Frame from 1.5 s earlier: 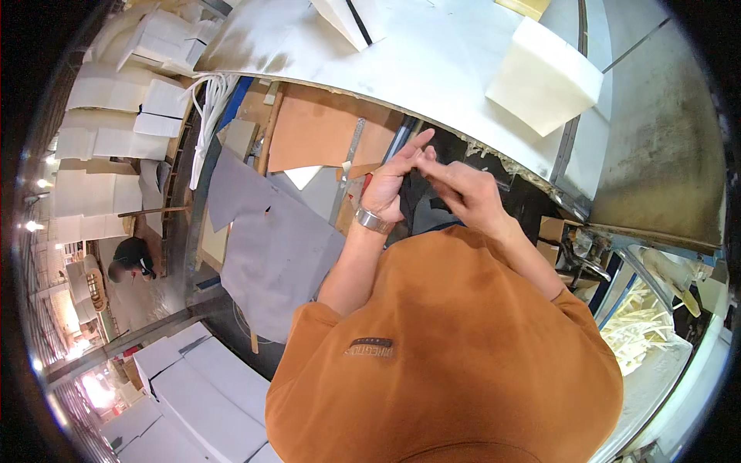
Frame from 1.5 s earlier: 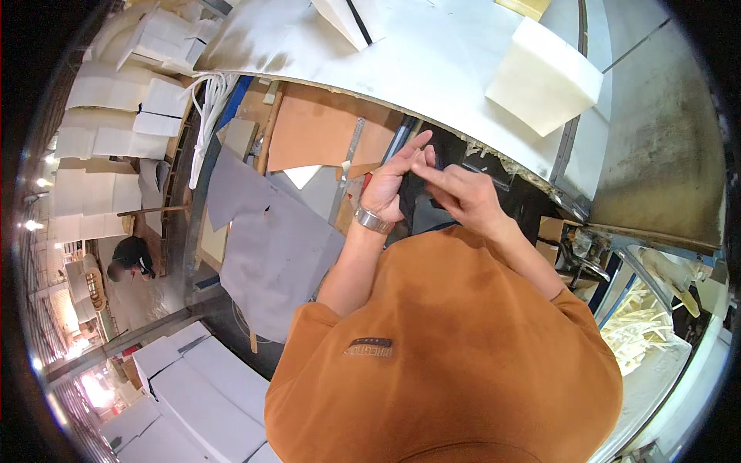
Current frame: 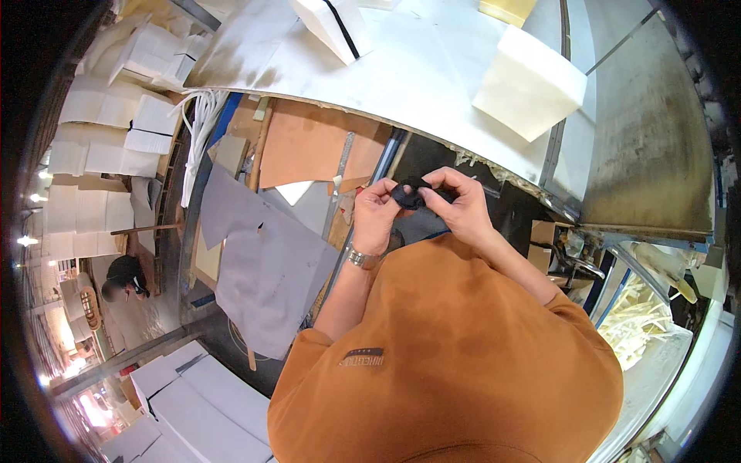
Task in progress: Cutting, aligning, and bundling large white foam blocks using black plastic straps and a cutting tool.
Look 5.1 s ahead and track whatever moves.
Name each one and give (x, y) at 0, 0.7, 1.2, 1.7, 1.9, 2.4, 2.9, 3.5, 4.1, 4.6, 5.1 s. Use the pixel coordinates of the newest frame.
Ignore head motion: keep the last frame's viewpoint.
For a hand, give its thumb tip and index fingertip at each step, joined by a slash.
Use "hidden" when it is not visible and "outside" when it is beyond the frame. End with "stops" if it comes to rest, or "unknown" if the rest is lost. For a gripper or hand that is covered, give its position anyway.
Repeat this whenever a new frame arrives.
black strap: (411, 193) (399, 185) (400, 185) (463, 180) (526, 162) (589, 132) (611, 127) (595, 105) (546, 58) (547, 60) (506, 103)
stack of white foam blocks: (529, 83) (529, 83) (529, 83) (529, 83) (529, 83) (529, 83) (529, 83) (529, 83) (529, 83) (529, 83) (509, 106)
left hand: (403, 191)/(400, 184) (388, 185)/(389, 178) (408, 195)/(405, 168) (454, 202)/(457, 186) (510, 169)/(510, 161) (578, 114)/(574, 110) (602, 126)/(600, 118) (527, 39)/(525, 40) outside (425, 6)/(422, 5) (460, 92)/(459, 90)
right hand: (422, 193)/(425, 189) (420, 188)/(429, 187) (431, 179)/(439, 180) (474, 164)/(478, 160) (535, 137)/(533, 134) (600, 146)/(595, 136) (630, 120)/(626, 117) (643, 155)/(638, 156) (627, 171)/(627, 169) (628, 140)/(624, 135) (529, 143)/(535, 138)

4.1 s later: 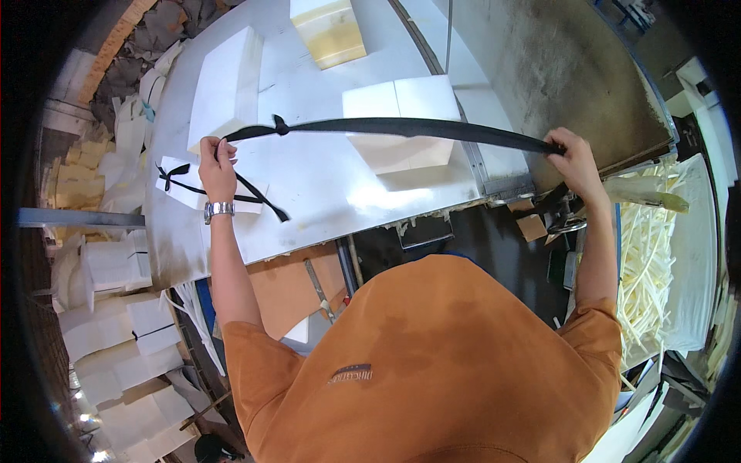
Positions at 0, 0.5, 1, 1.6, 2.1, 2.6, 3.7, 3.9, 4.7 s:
black strap: (388, 125) (397, 98) (403, 141) (438, 100) (394, 60) (400, 151) (362, 161) (364, 139) (365, 138)
stack of white foam blocks: (402, 122) (402, 122) (408, 143) (397, 125) (370, 118) (382, 146) (363, 128) (368, 121) (369, 125)
left hand: (226, 140)/(226, 144) (265, 139)/(263, 137) (359, 169)/(357, 166) (389, 181)/(392, 191) (415, 197)/(416, 200) (381, 187)/(409, 217) (359, 148)/(361, 166) (365, 140)/(367, 155) (359, 142)/(372, 134)
right hand: (546, 153)/(545, 148) (528, 99)/(521, 95) (448, 157)/(449, 147) (457, 133)/(454, 147) (464, 94)/(460, 102) (377, 99)/(374, 111) (361, 156)/(368, 164) (357, 173)/(360, 173) (376, 144)/(379, 147)

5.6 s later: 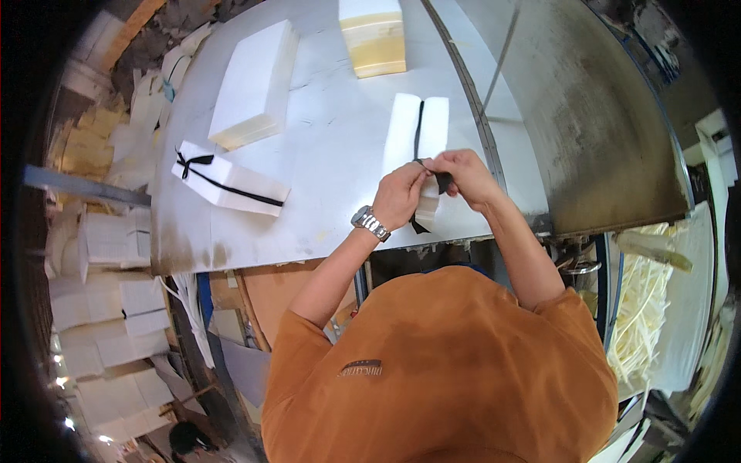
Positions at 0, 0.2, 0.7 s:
black strap: (421, 164) (421, 169) (410, 154)
left hand: (422, 175)/(424, 174) (418, 173)/(421, 171) (409, 146)/(422, 157)
right hand: (427, 164)/(431, 176) (417, 154)/(421, 166) (410, 176)/(417, 177)

